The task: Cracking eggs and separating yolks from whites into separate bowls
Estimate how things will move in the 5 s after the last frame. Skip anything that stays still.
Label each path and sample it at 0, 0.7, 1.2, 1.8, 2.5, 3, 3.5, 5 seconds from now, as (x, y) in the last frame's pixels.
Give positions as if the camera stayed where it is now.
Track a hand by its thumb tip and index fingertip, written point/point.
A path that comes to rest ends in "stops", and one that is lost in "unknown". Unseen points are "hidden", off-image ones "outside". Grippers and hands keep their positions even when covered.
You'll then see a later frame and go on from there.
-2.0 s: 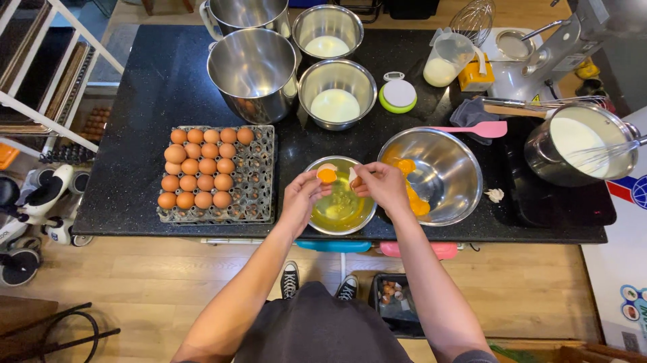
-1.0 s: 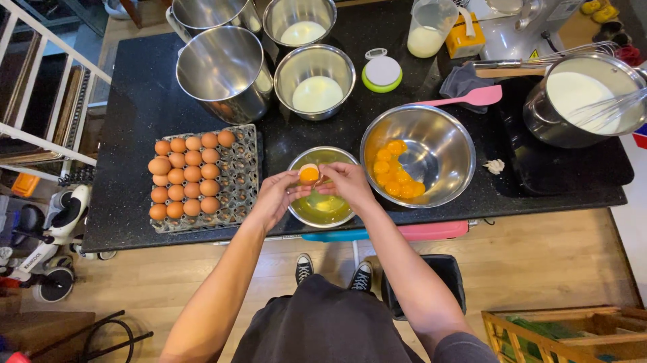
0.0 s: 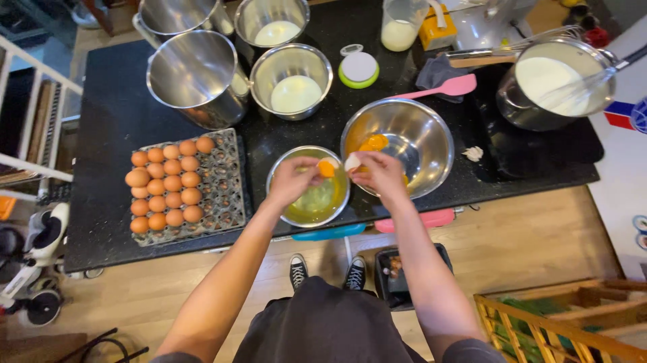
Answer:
brown egg (shell halves): (340, 164) (401, 164) (454, 236) hidden hidden hidden hidden hidden
brown egg: (205, 144) (205, 144) (205, 144) (200, 147) (294, 196) (308, 191) (298, 182) (300, 172)
left hand: (320, 169)/(322, 162) (396, 162)/(396, 154) (339, 174)/(340, 161) (187, 156)/(193, 142) (282, 205)/(284, 188) (283, 203)/(284, 186) (289, 192)/(285, 175) (281, 180)/(284, 173)
right hand: (358, 156)/(356, 153) (412, 163)/(409, 158) (462, 234)/(451, 232) (364, 195)/(363, 190) (272, 204)/(270, 182) (296, 199)/(294, 179) (292, 193)/(293, 171) (309, 174)/(307, 155)

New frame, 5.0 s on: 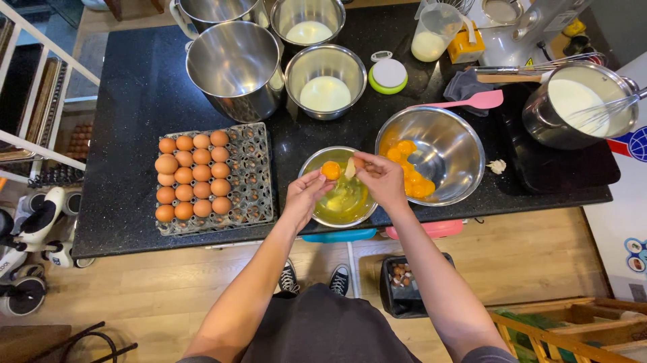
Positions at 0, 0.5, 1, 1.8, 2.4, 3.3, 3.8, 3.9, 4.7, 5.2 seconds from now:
brown egg: (340, 169) (341, 172) (339, 172) (339, 166) (334, 167) (329, 177) (343, 170) (339, 172) (418, 269) hidden
brown egg: (218, 138) (218, 138) (218, 138) (218, 138) (218, 138) (218, 138) (218, 138) (218, 138) (281, 166) (329, 186)
left hand: (325, 176)/(325, 169) (329, 177)/(327, 167) (329, 175)/(325, 160) (332, 174)/(328, 156) (322, 170)/(318, 153) (326, 183)/(326, 169) (331, 173)/(324, 165) (334, 174)/(329, 167) (220, 131)/(207, 129) (331, 187)/(325, 174)
right hand: (356, 171)/(357, 153) (359, 172)/(355, 163) (356, 173)/(350, 166) (347, 166)/(350, 158) (355, 174)/(351, 162) (407, 159)/(405, 152) (360, 170)/(361, 159) (351, 173)/(350, 165) (465, 278)/(462, 278) (343, 209)/(356, 184)

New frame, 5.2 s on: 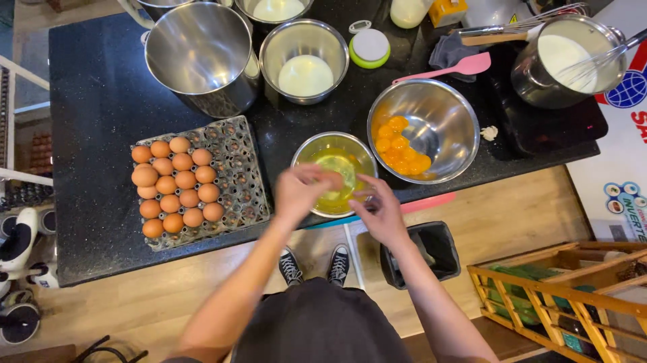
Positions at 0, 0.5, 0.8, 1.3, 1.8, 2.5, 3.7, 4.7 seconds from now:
brown egg: (331, 180) (368, 184) (350, 173) (334, 177) (334, 174) (336, 163) stops
left hand: (334, 182)/(325, 168) (329, 187)/(315, 181) (343, 189)/(339, 170) (333, 186)/(327, 172) (330, 182)/(323, 169) (322, 173)/(317, 159) (330, 174)/(334, 159) (324, 168)/(317, 154)
right hand: (350, 203)/(359, 175) (371, 194)/(366, 176) (353, 179)/(351, 161) (337, 187)/(337, 168) (336, 184)/(337, 163) (342, 170)/(348, 149) (348, 171)/(353, 157) (342, 173)/(352, 152)

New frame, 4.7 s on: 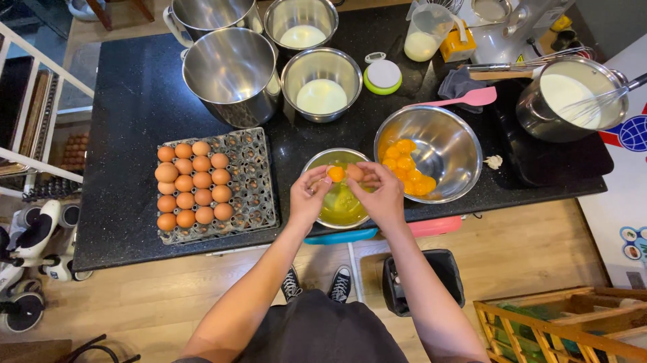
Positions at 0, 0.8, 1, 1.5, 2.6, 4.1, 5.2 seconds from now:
brown egg: (219, 160) (219, 160) (219, 160) (219, 160) (219, 160) (362, 189) (337, 186)
left hand: (330, 178)/(325, 165) (333, 181)/(332, 166) (332, 181)/(332, 166) (323, 182)/(321, 170) (344, 184)/(342, 169) (336, 191)/(329, 174) (331, 194)/(330, 181)
right hand: (346, 182)/(357, 164) (344, 184)/(353, 168) (344, 183)/(351, 168) (360, 180)/(363, 163) (352, 182)/(354, 171) (356, 196)/(357, 177) (341, 193)/(339, 178)

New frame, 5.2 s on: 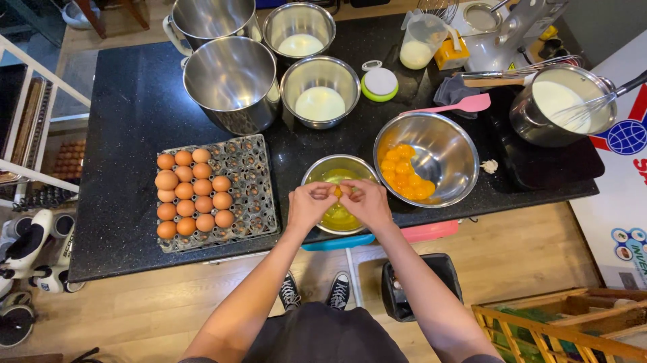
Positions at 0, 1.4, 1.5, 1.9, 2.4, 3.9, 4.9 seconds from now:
brown egg: (339, 191) (337, 183) (338, 183) (344, 178) (346, 175) (339, 173) (337, 173)
left hand: (334, 198)/(333, 185) (332, 187)/(330, 171) (333, 187)/(333, 171) (334, 180)/(338, 165) (335, 181)/(330, 167) (329, 178)/(322, 165) (325, 177)/(319, 163)
right hand: (344, 197)/(342, 183) (347, 189)/(350, 176) (348, 189)/(350, 175) (357, 187)/(358, 173) (354, 184)/(360, 169) (349, 178)/(355, 168) (348, 179)/(354, 165)

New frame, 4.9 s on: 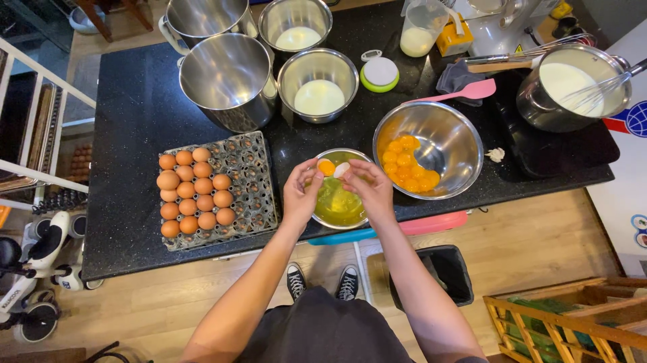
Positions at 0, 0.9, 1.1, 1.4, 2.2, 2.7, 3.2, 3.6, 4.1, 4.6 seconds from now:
brown egg: (334, 168) (342, 173) (344, 175) (344, 173) (429, 174) (438, 178) (442, 274) hidden hidden hidden
brown egg: (221, 182) (221, 182) (221, 182) (221, 182) (221, 182) (221, 182) (221, 182) (221, 182) (221, 182) (249, 181)
left hand: (322, 173)/(316, 159) (325, 178)/(326, 163) (331, 178)/(333, 164) (330, 175)/(333, 163) (404, 159)/(415, 149) (445, 184)/(454, 161) (380, 189)/(379, 185) (346, 160)/(345, 156) (236, 173)/(228, 165) (231, 180)/(208, 176)
right hand: (345, 175)/(351, 160) (354, 179)/(359, 164) (351, 179)/(355, 164) (350, 176)/(356, 163) (436, 176)/(444, 168) (444, 183)/(446, 169) (488, 252)/(497, 244) (228, 170)/(227, 157) (175, 216)/(174, 205) (345, 191)/(347, 193)

